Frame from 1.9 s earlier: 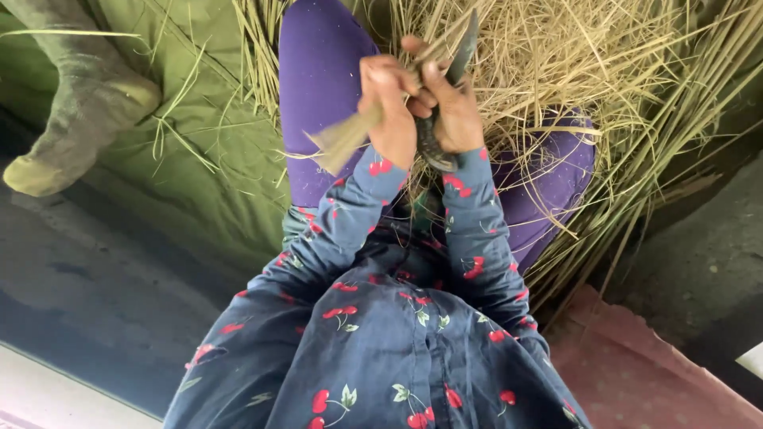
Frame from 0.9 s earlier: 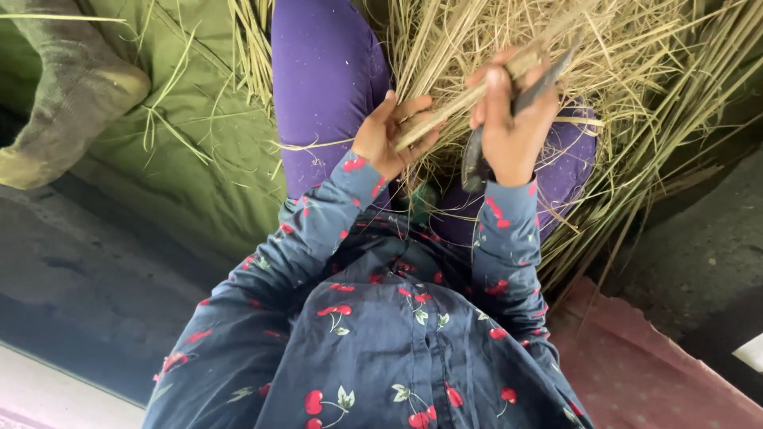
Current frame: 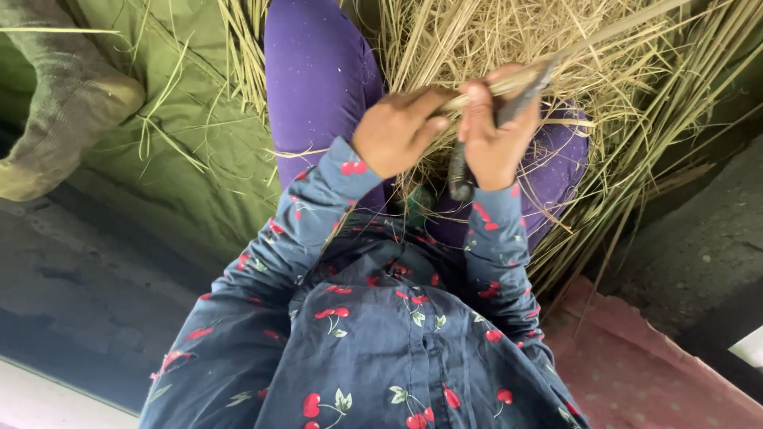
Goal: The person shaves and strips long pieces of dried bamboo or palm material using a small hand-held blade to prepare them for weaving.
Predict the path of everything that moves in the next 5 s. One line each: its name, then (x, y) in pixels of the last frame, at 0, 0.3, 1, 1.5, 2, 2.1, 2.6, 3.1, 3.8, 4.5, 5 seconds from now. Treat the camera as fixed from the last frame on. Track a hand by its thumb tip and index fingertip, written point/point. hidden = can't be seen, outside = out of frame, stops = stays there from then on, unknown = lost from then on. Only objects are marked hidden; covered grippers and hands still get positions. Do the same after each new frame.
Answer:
curved knife with dark handle: (498, 119) (500, 133) (488, 124) (491, 118) (493, 150) (489, 162) (507, 195) (503, 199) (492, 230) (449, 130) (484, 121)
bundle of short bamboo strips: (477, 95) (449, 90) (434, 97) (427, 95) (429, 99) (432, 103) (491, 129) (522, 92) (487, 67) (342, 73) (350, 77)
long thin bamboo strip: (572, 50) (533, 45) (583, 83) (581, 72) (584, 83) (591, 89) (532, 88) (535, 110) (483, 82) (425, 51) (517, 78)
left hand: (447, 115)/(450, 96) (430, 102)/(428, 99) (409, 98)/(399, 98) (403, 85)/(388, 93) (424, 82)/(395, 85) (428, 90)/(404, 90) (477, 180)/(520, 86) (529, 66)/(542, 51) (505, 27)/(490, 31) (341, 47)/(371, 83) (372, 70)/(379, 76)
right hand: (475, 83)/(491, 73) (544, 72)/(503, 72) (526, 96)/(480, 90) (534, 86)/(496, 104) (533, 115)/(489, 142) (534, 132)/(487, 156) (544, 163)/(515, 200) (526, 171)/(508, 197) (529, 206)/(497, 223) (424, 109)/(421, 90) (498, 83)/(483, 78)

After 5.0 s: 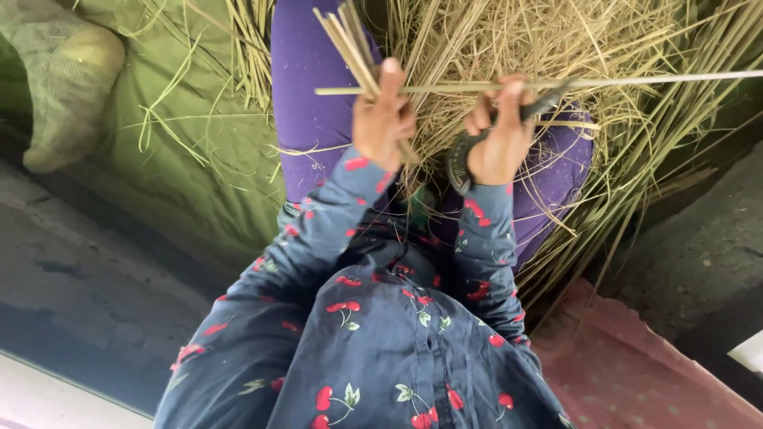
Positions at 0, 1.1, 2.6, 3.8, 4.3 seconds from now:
curved knife with dark handle: (501, 125) (404, 72) (545, 110) (511, 177) (511, 177)
bundle of short bamboo strips: (367, 77) (312, 59) (427, 155) (462, 160) (454, 161)
long thin bamboo strip: (536, 83) (409, 25) (502, 113) (545, 146) (545, 155)
left hand: (390, 71)/(396, 77) (307, 78)/(316, 79) (450, 138)/(466, 163) (448, 166)/(447, 184) (437, 164)/(432, 186)
right hand: (517, 88)/(502, 82) (412, 16)/(399, 25) (572, 70)/(555, 74) (516, 157)/(502, 166) (542, 156)/(494, 186)

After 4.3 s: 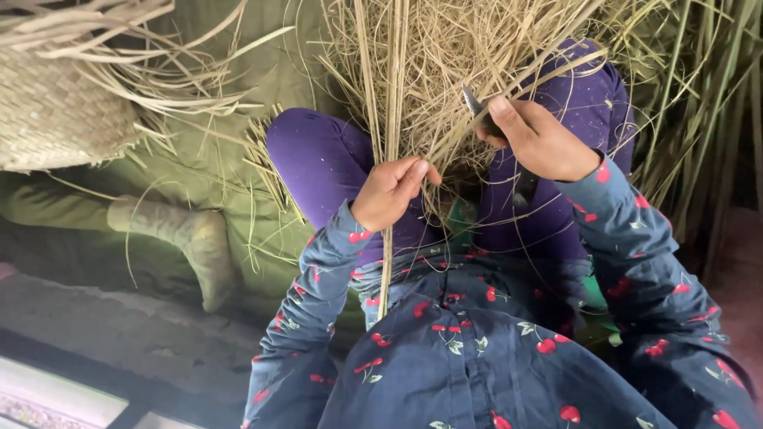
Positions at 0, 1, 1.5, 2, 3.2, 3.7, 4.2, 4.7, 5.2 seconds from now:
curved knife with dark handle: (492, 129) (517, 177) (509, 206) (472, 205) (490, 127) (527, 122) (535, 128) (540, 116) (495, 133)
bundle of short bamboo strips: (439, 149) (459, 146) (389, 76) (124, 240) (382, 103) (409, 96) (417, 102) (431, 112) (423, 133)
long thin bamboo strip: (519, 81) hidden hidden hidden (522, 98) (530, 97) (538, 103) (565, 69) (527, 61)
left hand: (421, 163)/(437, 182) (459, 141)/(471, 104) (404, 78)/(396, 77) (112, 267)/(112, 187) (379, 107)/(387, 82) (325, 118)/(320, 82) (335, 116)/(324, 96) (374, 127)/(370, 115) (438, 124)/(442, 122)
right hand: (501, 90)/(488, 146) (526, 150)/(522, 194) (512, 195)/(518, 221) (468, 167)/(460, 177) (465, 100)/(464, 95) (496, 95)/(502, 90) (496, 107)/(506, 96) (505, 93)/(506, 85) (461, 110)/(462, 99)

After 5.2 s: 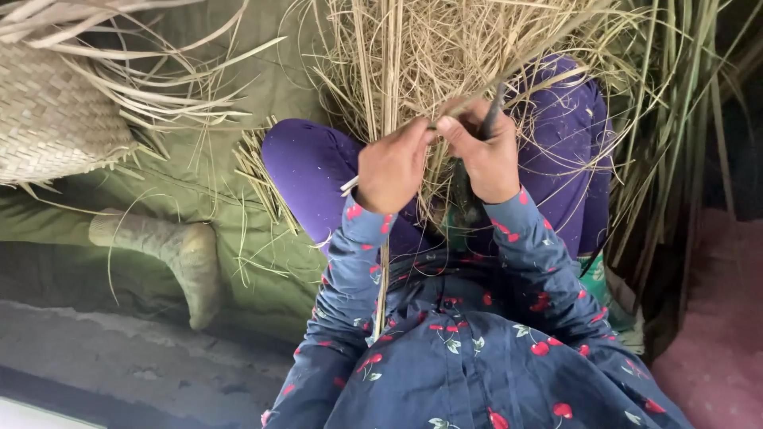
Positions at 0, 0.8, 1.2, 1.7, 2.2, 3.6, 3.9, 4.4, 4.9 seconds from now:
curved knife with dark handle: (479, 141) (469, 148) (474, 147) (480, 156) (473, 112) (453, 117) (464, 116) (463, 155) (453, 146)
bundle of short bamboo strips: (411, 141) (391, 140) (393, 137) (404, 140) (396, 134) (415, 130) (422, 130) (397, 111) (396, 108)
long thin bamboo strip: (507, 74) (518, 81) (530, 82) (471, 76) (533, 76) (448, 91) hidden hidden hidden
left hand: (426, 132)/(429, 130) (411, 134)/(407, 152) (421, 128)/(418, 143) (427, 136)/(434, 148) (389, 135)/(394, 144) (421, 115)/(433, 112) (423, 108)/(438, 103) (382, 82)/(392, 68) (383, 83)/(388, 59)
right hand: (446, 119)/(447, 109) (472, 101)/(459, 145) (500, 95)/(472, 142) (489, 111)/(469, 149) (463, 101)/(464, 100) (420, 144)/(452, 107) (428, 146)/(452, 110) (432, 180)/(432, 146) (429, 146)/(434, 150)

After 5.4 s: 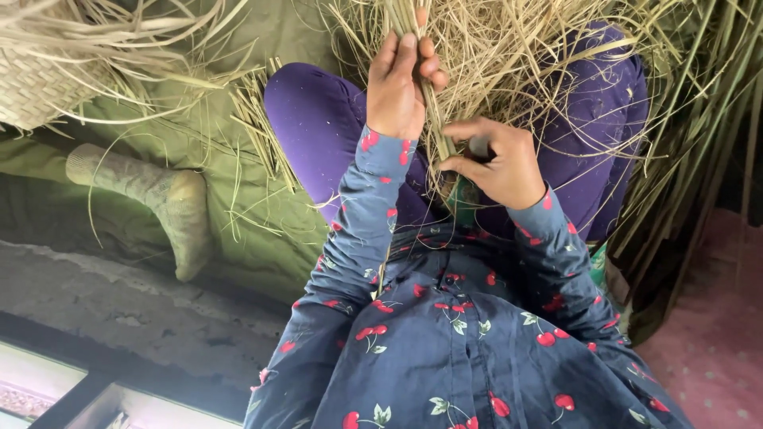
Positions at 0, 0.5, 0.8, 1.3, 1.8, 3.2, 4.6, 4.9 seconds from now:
curved knife with dark handle: (479, 148) (488, 136) (510, 111) (503, 130) (510, 161) (480, 180) (427, 200) (427, 205)
bundle of short bamboo strips: (426, 83) (440, 38) (420, 117) (416, 99) (447, 101) (475, 105) (372, 101) (384, 104)
long thin bamboo strip: hidden hidden hidden hidden hidden (418, 73) (409, 82) (406, 94)
left hand: (410, 38)/(421, 10) (439, 57)/(447, 49) (447, 96)/(450, 86) (452, 94)/(459, 83) (481, 110)/(495, 94) (457, 121)/(467, 107) (397, 118)/(385, 105) (404, 121)/(397, 115)
right hand: (441, 167)/(448, 132) (484, 138)/(488, 101) (517, 90)/(492, 108) (535, 87)/(476, 127) (540, 106)/(521, 156) (510, 84)/(492, 126) (402, 189)/(405, 175) (404, 185)/(408, 192)

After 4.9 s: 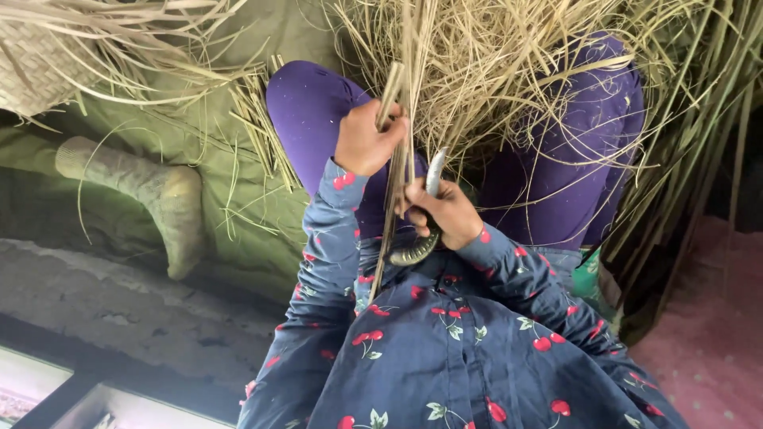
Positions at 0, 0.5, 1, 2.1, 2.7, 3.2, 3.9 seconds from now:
curved knife with dark handle: (429, 209) (436, 201) (508, 192) (515, 190) (513, 156) (445, 129) (476, 161)
bundle of short bamboo strips: (387, 105) (406, 126) (481, 111) (485, 114) (424, 114) (373, 142) (411, 155)
long thin bamboo strip: (411, 95) (433, 127) (507, 89) (492, 99) (442, 77) (380, 66) (500, 95)
left hand: (407, 122)/(400, 116) (436, 121)/(447, 105) (504, 92)/(513, 84) (491, 89)/(511, 74) (422, 133)/(432, 128) (376, 164)/(388, 167) (401, 176)/(400, 176)
right hand: (407, 188)/(410, 194) (411, 211)/(418, 203) (489, 181)/(492, 156) (469, 191)/(489, 152) (510, 142)/(498, 134) (447, 117)/(439, 121) (473, 118)/(462, 150)

